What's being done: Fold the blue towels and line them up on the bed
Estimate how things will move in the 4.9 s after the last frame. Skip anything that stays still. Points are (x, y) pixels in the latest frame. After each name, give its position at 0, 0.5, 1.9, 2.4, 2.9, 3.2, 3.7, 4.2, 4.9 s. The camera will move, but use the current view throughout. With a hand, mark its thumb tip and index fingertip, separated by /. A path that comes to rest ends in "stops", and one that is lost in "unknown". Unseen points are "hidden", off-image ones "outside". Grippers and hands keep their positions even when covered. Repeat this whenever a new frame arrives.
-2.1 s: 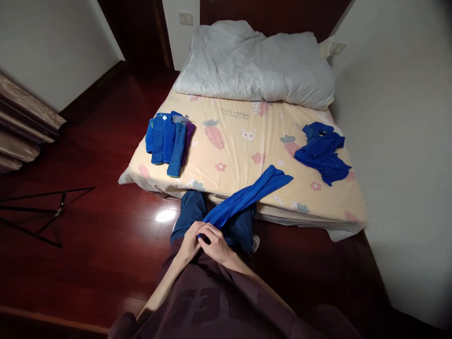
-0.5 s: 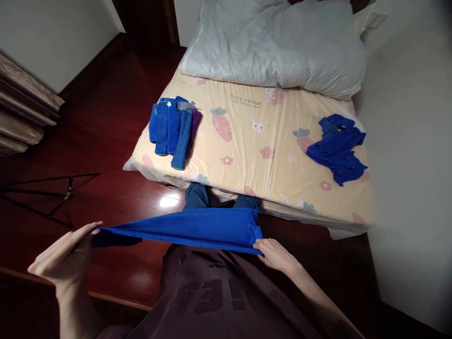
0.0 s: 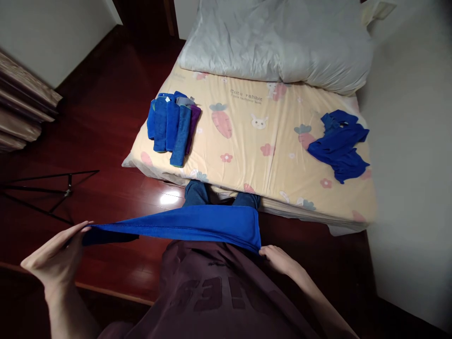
blue towel: (191, 225) (196, 218) (266, 190) (283, 131) (261, 147) (252, 160) (250, 164) (252, 163) (251, 160)
left hand: (91, 224)/(88, 224) (88, 223)/(97, 215) (182, 145)/(179, 142) (202, 86)/(201, 87) (197, 147)/(200, 148) (194, 164)/(195, 167) (199, 166)/(197, 169) (207, 133)/(210, 128) (226, 141)/(227, 133)
right hand: (268, 260)/(267, 264) (298, 222)/(294, 220) (407, 204)/(409, 202) (389, 145)/(391, 140) unknown

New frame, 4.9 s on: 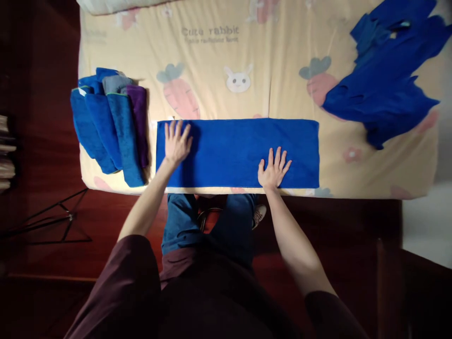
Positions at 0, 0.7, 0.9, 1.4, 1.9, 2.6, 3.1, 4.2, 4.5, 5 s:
left hand: (190, 137)/(188, 123) (200, 139)/(189, 125) (194, 135)/(182, 120) (185, 130)/(173, 117) (183, 129)/(171, 115) (220, 161)/(219, 146) (176, 168)/(166, 155) (175, 126)/(164, 118) (182, 181)/(172, 167) (175, 214)/(170, 205)
right hand: (263, 162)/(272, 148) (221, 144)/(223, 127) (245, 139)/(249, 122) (297, 129)/(305, 115) (299, 123)/(309, 113) (222, 158)/(223, 142) (299, 170)/(307, 155) (306, 127)/(318, 117) (280, 163)/(285, 153) (228, 207)/(232, 192)

